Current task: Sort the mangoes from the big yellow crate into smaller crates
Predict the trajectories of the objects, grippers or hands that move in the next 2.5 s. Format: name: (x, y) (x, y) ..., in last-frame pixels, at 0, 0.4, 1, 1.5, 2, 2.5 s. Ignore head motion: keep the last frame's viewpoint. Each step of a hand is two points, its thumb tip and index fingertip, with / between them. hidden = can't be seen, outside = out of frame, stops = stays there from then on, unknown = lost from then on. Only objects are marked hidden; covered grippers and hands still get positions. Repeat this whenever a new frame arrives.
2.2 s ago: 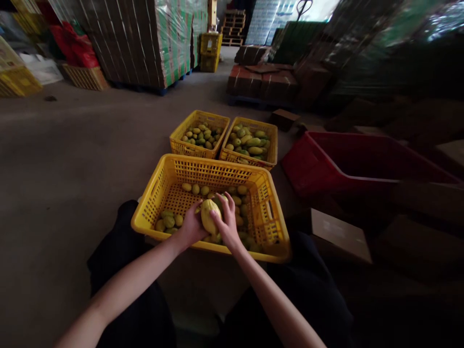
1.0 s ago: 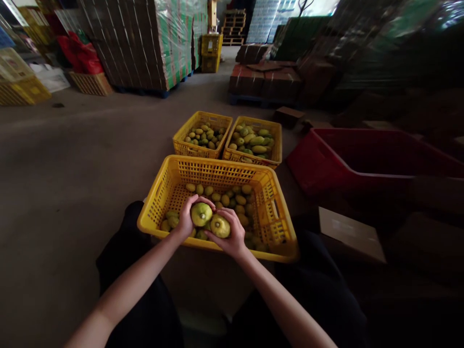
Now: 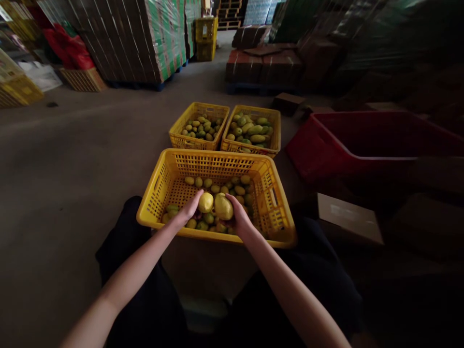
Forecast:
large yellow mango: (223, 207) (230, 189) (229, 189) (227, 188) (227, 188) (219, 189)
small yellow-green mango: (206, 202) (204, 186) (207, 185) (207, 185) (205, 184) (200, 185)
left hand: (206, 190)/(208, 206) (210, 197)/(200, 179) (200, 186)/(200, 180) (205, 188)/(204, 184) (198, 183)/(200, 186) (197, 185)/(203, 184)
right hand: (225, 193)/(220, 201) (221, 195)/(231, 183) (232, 193)/(234, 184) (230, 192)/(228, 187) (235, 192)/(231, 187) (229, 195)/(227, 187)

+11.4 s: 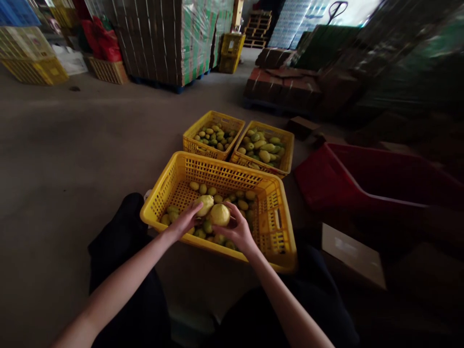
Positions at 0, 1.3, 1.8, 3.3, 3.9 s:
large yellow mango: (220, 216) (228, 213) (223, 219) (228, 211) (221, 219)
small yellow mango: (204, 205) (206, 213) (202, 213) (206, 207) (198, 213)
left hand: (204, 202)/(207, 201) (211, 230)/(207, 204) (199, 201)/(207, 210) stops
right hand: (212, 228)/(219, 204) (220, 224)/(232, 204) (229, 210)/(218, 211) (234, 213)/(230, 206) (229, 217)/(220, 214)

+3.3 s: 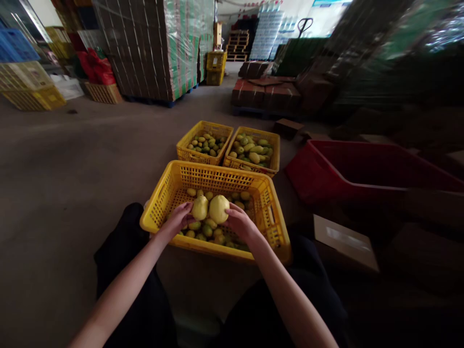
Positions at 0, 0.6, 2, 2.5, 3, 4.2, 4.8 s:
large yellow mango: (219, 209) (213, 217) hidden hidden (239, 217) (218, 223) (224, 210)
small yellow mango: (199, 208) (193, 215) (186, 211) (185, 211) (188, 207) (203, 215) (205, 209)
left hand: (193, 204)/(195, 206) (192, 202)/(198, 208) (188, 198)/(193, 206) (186, 198)/(193, 203) (183, 198)/(192, 201) (200, 204)/(207, 215) (208, 222)/(204, 201)
right hand: (224, 210)/(221, 205) (219, 214)/(212, 213) unknown

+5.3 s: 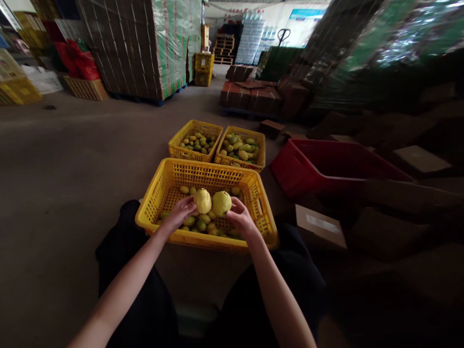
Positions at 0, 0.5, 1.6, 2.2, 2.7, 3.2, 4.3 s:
large yellow mango: (221, 203) (218, 202) (212, 206) (213, 208) (203, 215) (202, 213) (216, 207)
small yellow mango: (202, 201) (200, 197) (195, 205) (198, 204) (185, 209) hidden (197, 206)
left hand: (197, 205)/(196, 198) (195, 199)/(196, 199) (191, 191)/(198, 202) (195, 193)/(200, 199) (183, 196)/(185, 209) unknown
right hand: (226, 212)/(226, 201) (224, 210)/(224, 197) (220, 203)/(215, 205) (213, 210)/(211, 207) (206, 218)/(202, 211) (209, 216)/(208, 209) (209, 219)/(216, 199)

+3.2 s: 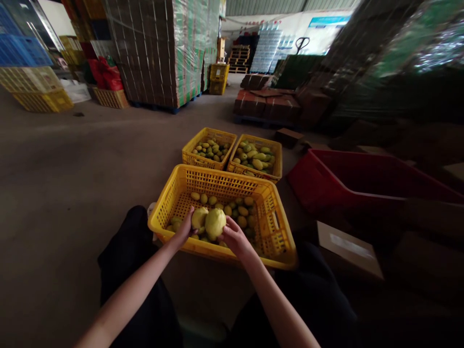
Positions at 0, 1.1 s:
large yellow mango: (215, 223) (230, 219)
right hand: (223, 228)/(221, 220) (223, 230)/(231, 210)

